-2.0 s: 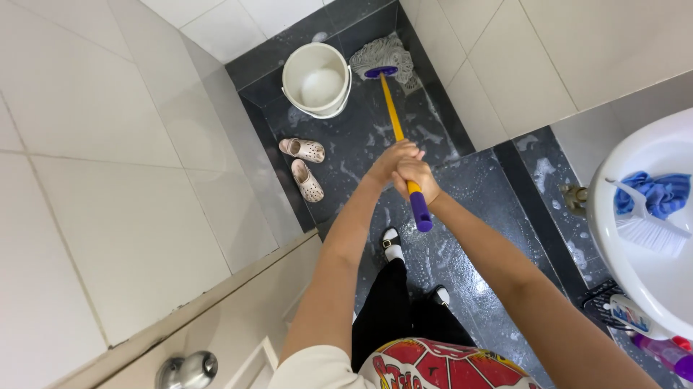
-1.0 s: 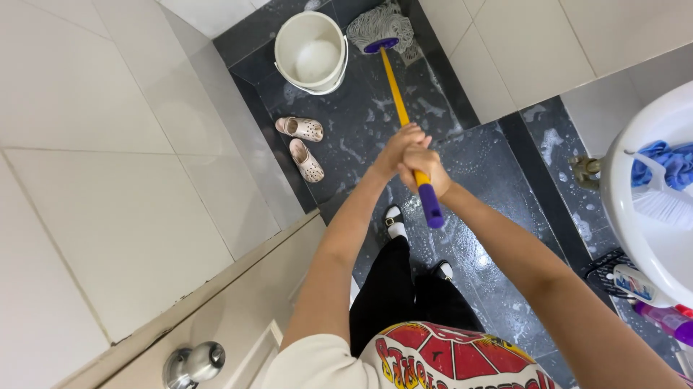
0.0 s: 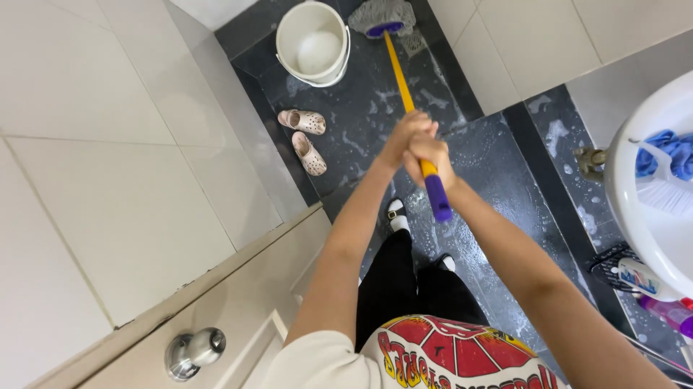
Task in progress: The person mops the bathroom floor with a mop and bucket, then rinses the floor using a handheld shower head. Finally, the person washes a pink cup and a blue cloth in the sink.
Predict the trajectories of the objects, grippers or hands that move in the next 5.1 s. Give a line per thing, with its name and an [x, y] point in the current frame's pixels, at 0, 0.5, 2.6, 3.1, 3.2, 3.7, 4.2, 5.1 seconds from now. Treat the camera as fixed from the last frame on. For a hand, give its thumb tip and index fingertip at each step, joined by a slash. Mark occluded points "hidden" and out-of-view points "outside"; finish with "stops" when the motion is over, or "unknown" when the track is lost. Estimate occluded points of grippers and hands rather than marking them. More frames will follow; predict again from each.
yellow-handled string mop: [403, 86] [416, 110] [337, 74] outside outside outside outside outside
left hand: [436, 124]/[422, 134] [447, 134]/[436, 141] [342, 5]/[338, 33] unknown
right hand: [406, 151]/[420, 160] [426, 156]/[434, 166] unknown

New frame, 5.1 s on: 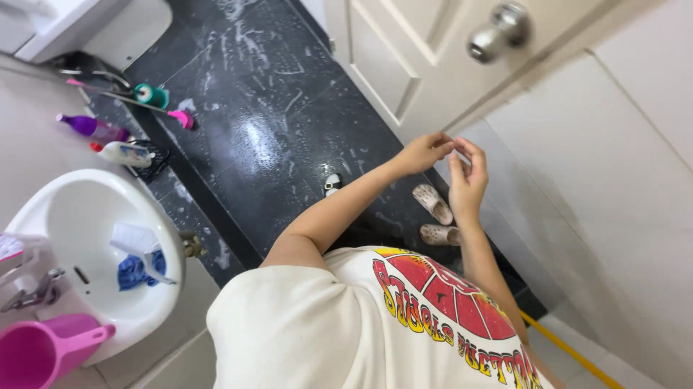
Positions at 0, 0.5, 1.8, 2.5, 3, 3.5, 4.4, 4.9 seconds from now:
left hand: [453, 146]/[452, 144] [253, 32]/[259, 27] outside outside outside outside outside outside
right hand: [452, 155]/[461, 141] [251, 42]/[246, 29] outside outside unknown

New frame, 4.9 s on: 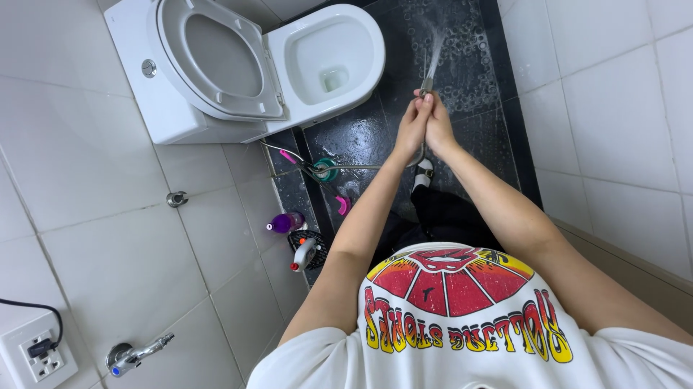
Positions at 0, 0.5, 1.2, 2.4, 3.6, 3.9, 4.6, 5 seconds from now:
chrome handheld sprayer with hose: [426, 94] [425, 89] [447, 79] [426, 97] [371, 77] [371, 71] [384, 67] [389, 81]
left hand: [426, 97]/[431, 97] [412, 91]/[420, 90] [411, 92]/[421, 94] [406, 102]/[415, 105] [361, 96]/[381, 101] [360, 94]/[380, 98] [361, 94]/[381, 101] [360, 96]/[381, 105]
right hand: [421, 97]/[413, 92] [421, 87]/[414, 79] [443, 70]/[439, 79] [423, 89]/[419, 95] [365, 78]/[364, 77] [365, 71]/[364, 70] [377, 63]/[377, 63] [383, 75]/[381, 80]

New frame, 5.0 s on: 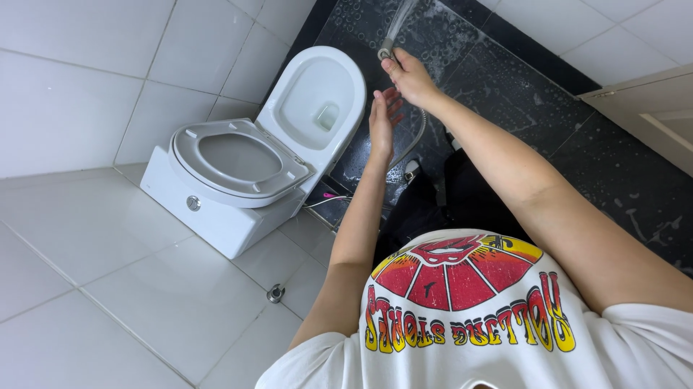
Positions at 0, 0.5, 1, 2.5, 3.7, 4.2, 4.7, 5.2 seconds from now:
chrome handheld sprayer with hose: [389, 61] [383, 78] [446, 111] [474, 132] [506, 129] [541, 153] [560, 176] [536, 161]
left hand: [373, 92]/[393, 89] [373, 102]/[391, 98] [441, 109]/[442, 113] [476, 139]/[470, 134] [509, 133]/[502, 131] [541, 159]/[536, 156] [559, 182]/[555, 178] [536, 167]/[529, 162]
right hand: [381, 59]/[381, 65] [379, 79]/[377, 85] [447, 108]/[439, 111] [473, 138]/[468, 135] [506, 131]/[500, 127] [539, 156]/[533, 155] [556, 178]/[552, 174] [535, 166]/[533, 158]

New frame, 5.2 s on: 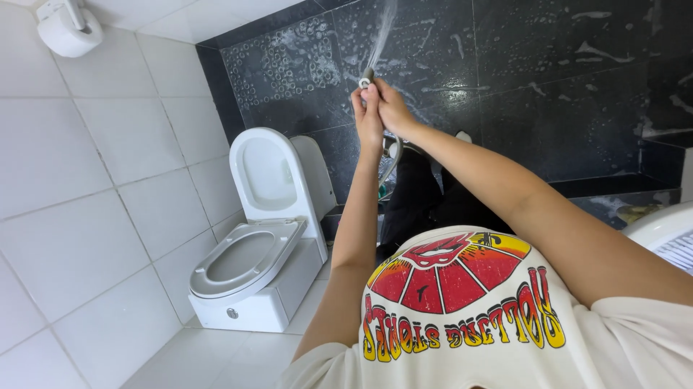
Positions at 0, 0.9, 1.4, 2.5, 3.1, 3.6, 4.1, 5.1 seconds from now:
chrome handheld sprayer with hose: [366, 84] [471, 51] [354, 89] [246, 103] [268, 177] [255, 234] [266, 241] [312, 249]
left hand: [370, 88]/[372, 86] [472, 57]/[472, 52] [361, 84]/[353, 92] [317, 117]/[324, 116] [350, 173]/[351, 170] [320, 211]/[322, 209] [322, 202]/[326, 201] [343, 187]/[346, 187]
right hand: [364, 90]/[360, 85] [463, 55]/[460, 49] [352, 87]/[343, 91] [227, 108]/[244, 114] [252, 188]/[267, 189] [245, 252]/[260, 246] [257, 258]/[274, 251] [303, 271]/[313, 263]

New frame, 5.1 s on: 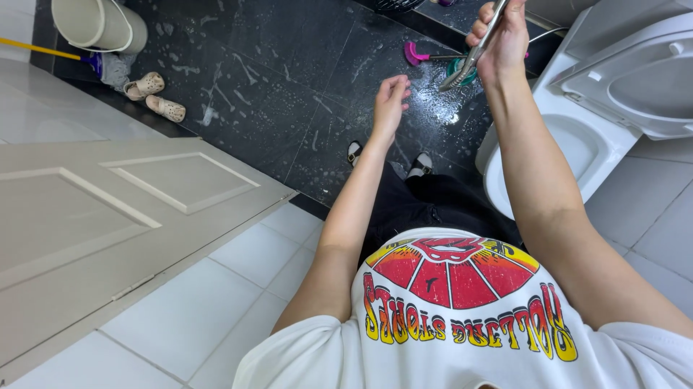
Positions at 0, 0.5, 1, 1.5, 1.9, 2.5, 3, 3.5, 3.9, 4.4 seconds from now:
chrome handheld sprayer with hose: [489, 24] [457, 22] [455, 17] [425, 8] [415, 12] [424, 15] [427, 14] [415, 11] [412, 10] [408, 15]
left hand: [403, 79]/[407, 78] [392, 82]/[396, 81] [384, 83]/[390, 83] [379, 82]/[384, 81] [380, 85]/[385, 85] [386, 87]/[390, 87] [388, 90]/[391, 89] [388, 94]/[392, 93] stops
right hand: outside/[503, 2] outside outside outside outside outside outside outside outside outside

